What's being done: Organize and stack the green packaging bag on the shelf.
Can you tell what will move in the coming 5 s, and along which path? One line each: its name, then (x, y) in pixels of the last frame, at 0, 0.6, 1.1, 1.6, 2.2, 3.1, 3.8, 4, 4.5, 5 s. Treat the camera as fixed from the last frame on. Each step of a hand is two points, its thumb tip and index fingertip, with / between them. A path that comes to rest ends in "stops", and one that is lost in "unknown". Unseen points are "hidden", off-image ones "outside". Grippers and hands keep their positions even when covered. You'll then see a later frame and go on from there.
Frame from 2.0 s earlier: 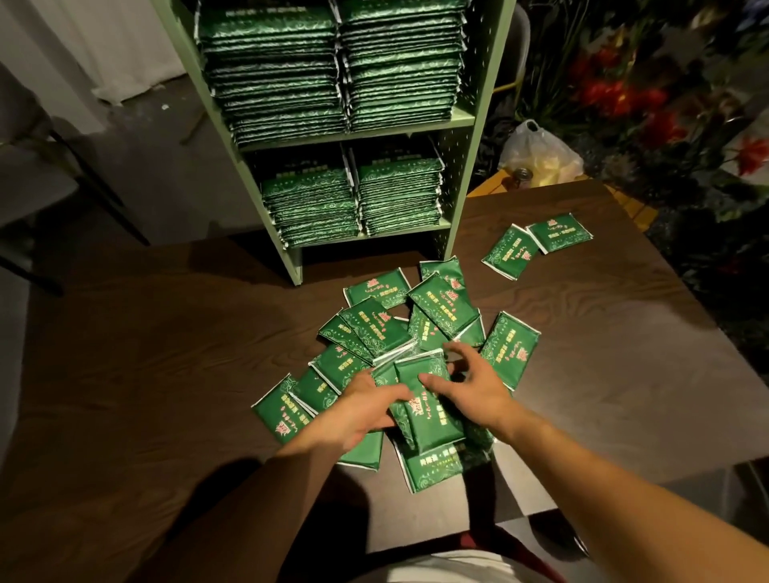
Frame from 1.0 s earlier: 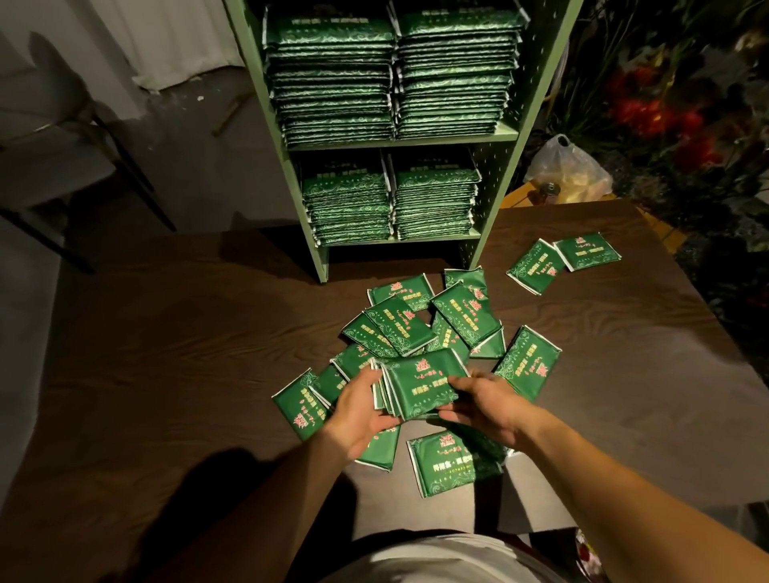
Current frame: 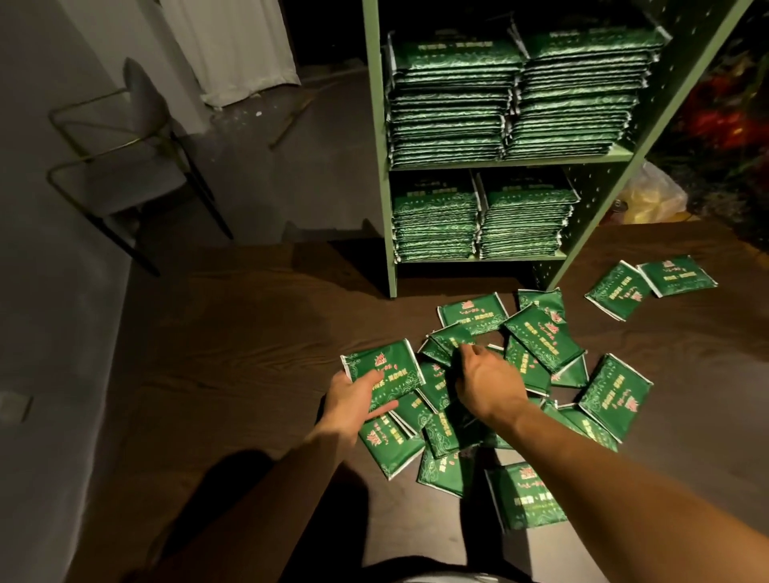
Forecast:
stack of green packets: (383, 371) (428, 362) (451, 380) (479, 392) (517, 403) (526, 295) (623, 67) (644, 15) outside outside
left hand: (381, 370)/(347, 362) (418, 336)/(427, 351) (425, 339)/(413, 353) (483, 410)/(454, 377) (489, 414)/(483, 373) (500, 308)/(489, 264) (613, 51)/(563, 45) outside outside outside
right hand: (460, 380)/(461, 354) (456, 389)/(445, 363) (467, 383)/(480, 364) (483, 410)/(500, 367) (546, 428)/(549, 375) (579, 314)/(572, 274) outside outside outside outside

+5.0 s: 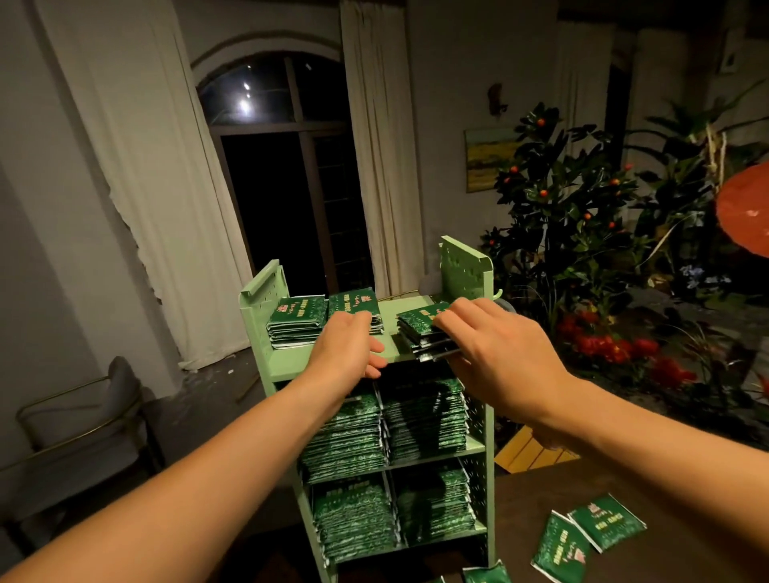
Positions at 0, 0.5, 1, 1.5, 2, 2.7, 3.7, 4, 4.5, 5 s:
stack of green packets: (428, 329) (411, 311) (418, 301) stops
left hand: (362, 315)/(366, 327) (420, 361)/(417, 347) (418, 355)/(412, 340) (415, 397)/(407, 398) outside outside outside outside outside outside
right hand: (459, 354)/(442, 330) (434, 323)/(422, 307) (411, 331)/(415, 331) (424, 397)/(435, 412) outside outside outside outside outside outside

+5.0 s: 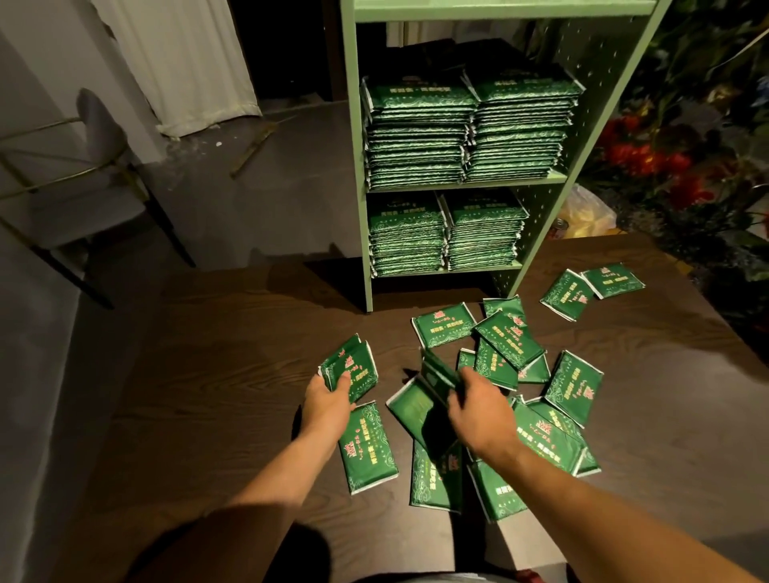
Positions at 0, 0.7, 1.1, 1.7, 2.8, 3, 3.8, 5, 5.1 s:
stack of green packets: (348, 369) (418, 372) (426, 362) (442, 393) (455, 325) (458, 285) (505, 55) outside outside
left hand: (344, 371)/(342, 373) (400, 370)/(416, 373) (434, 364)/(389, 354) (424, 425)/(419, 396) (428, 350)/(431, 326) (434, 310)/(418, 254) (467, 99)/(470, 47) (364, 47)/outside (373, 65)/(400, 7)
right hand: (450, 391)/(449, 382) (463, 360)/(456, 344) (446, 370)/(446, 345) (460, 417)/(455, 393) (482, 340)/(484, 311) (494, 297)/(505, 277) (552, 66)/(565, 25) outside outside/(479, 9)

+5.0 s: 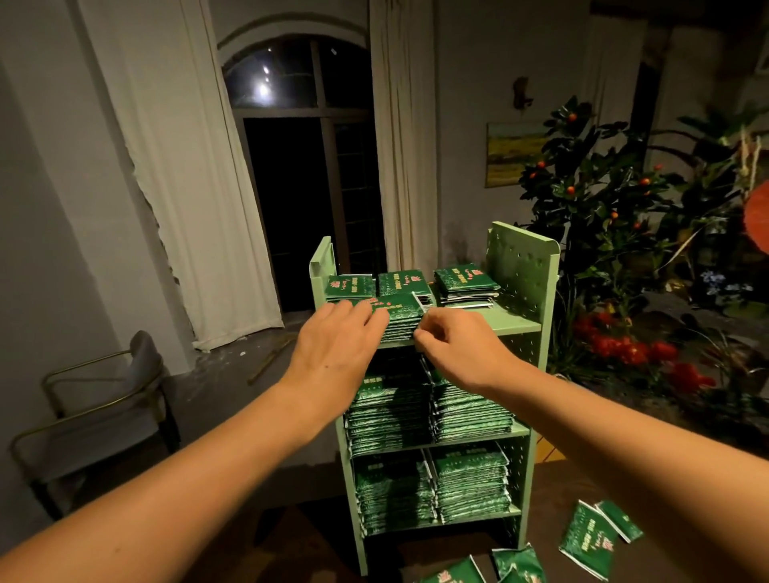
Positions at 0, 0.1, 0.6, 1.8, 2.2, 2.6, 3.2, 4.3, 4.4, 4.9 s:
stack of green packets: (390, 317) (380, 316) (371, 322) stops
left hand: (340, 367)/(365, 331) (346, 377)/(361, 351) (424, 370)/(406, 378) outside outside outside outside outside outside outside
right hand: (416, 328)/(415, 340) (419, 332)/(416, 345) (445, 362)/(447, 377) outside outside outside outside outside outside outside

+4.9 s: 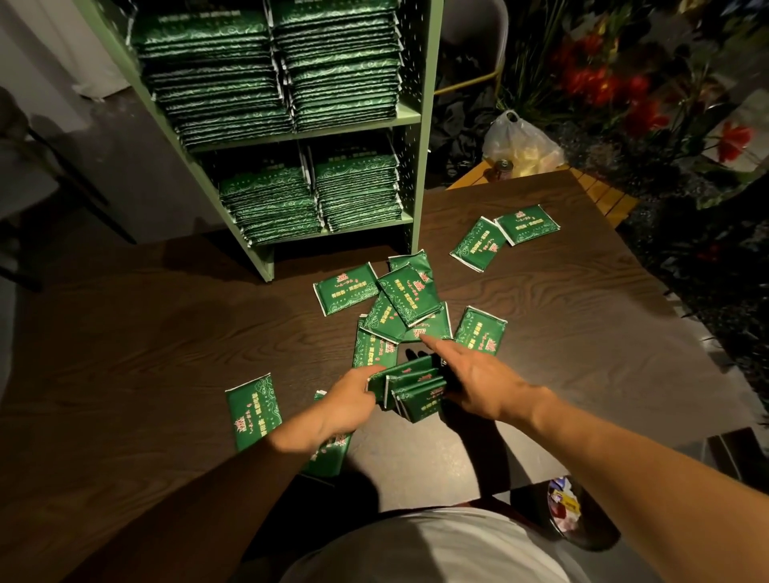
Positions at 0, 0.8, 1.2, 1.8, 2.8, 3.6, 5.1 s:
stack of green packets: (412, 387) (419, 391) (418, 353) (395, 265) outside outside outside
left hand: (375, 390)/(395, 369) (398, 413)/(400, 379) (395, 371)/(387, 324) (367, 296)/(350, 236) outside outside outside
right hand: (449, 394)/(425, 334) (444, 396)/(445, 380) (451, 366)/(449, 336) (445, 279)/(437, 251) outside outside outside

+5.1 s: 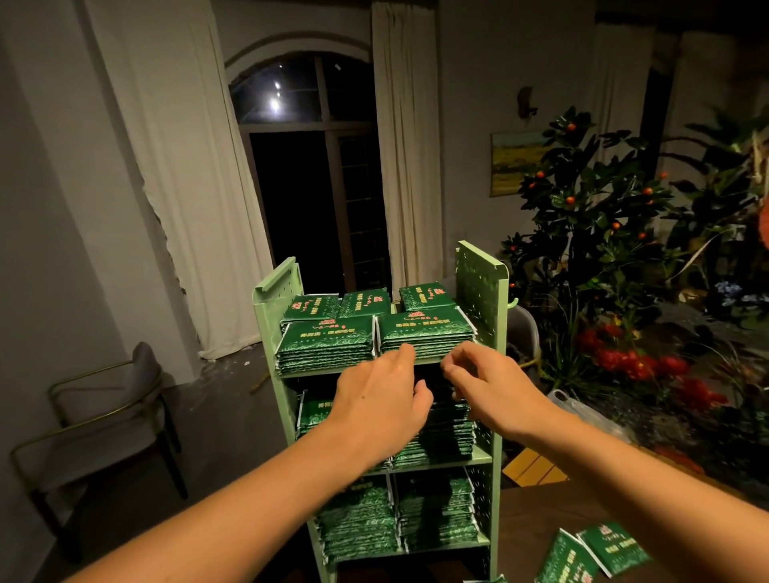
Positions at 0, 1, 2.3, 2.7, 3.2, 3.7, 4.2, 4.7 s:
left hand: (428, 369)/(415, 356) outside outside outside outside outside outside outside
right hand: (446, 363)/(445, 375) outside outside outside outside outside outside outside

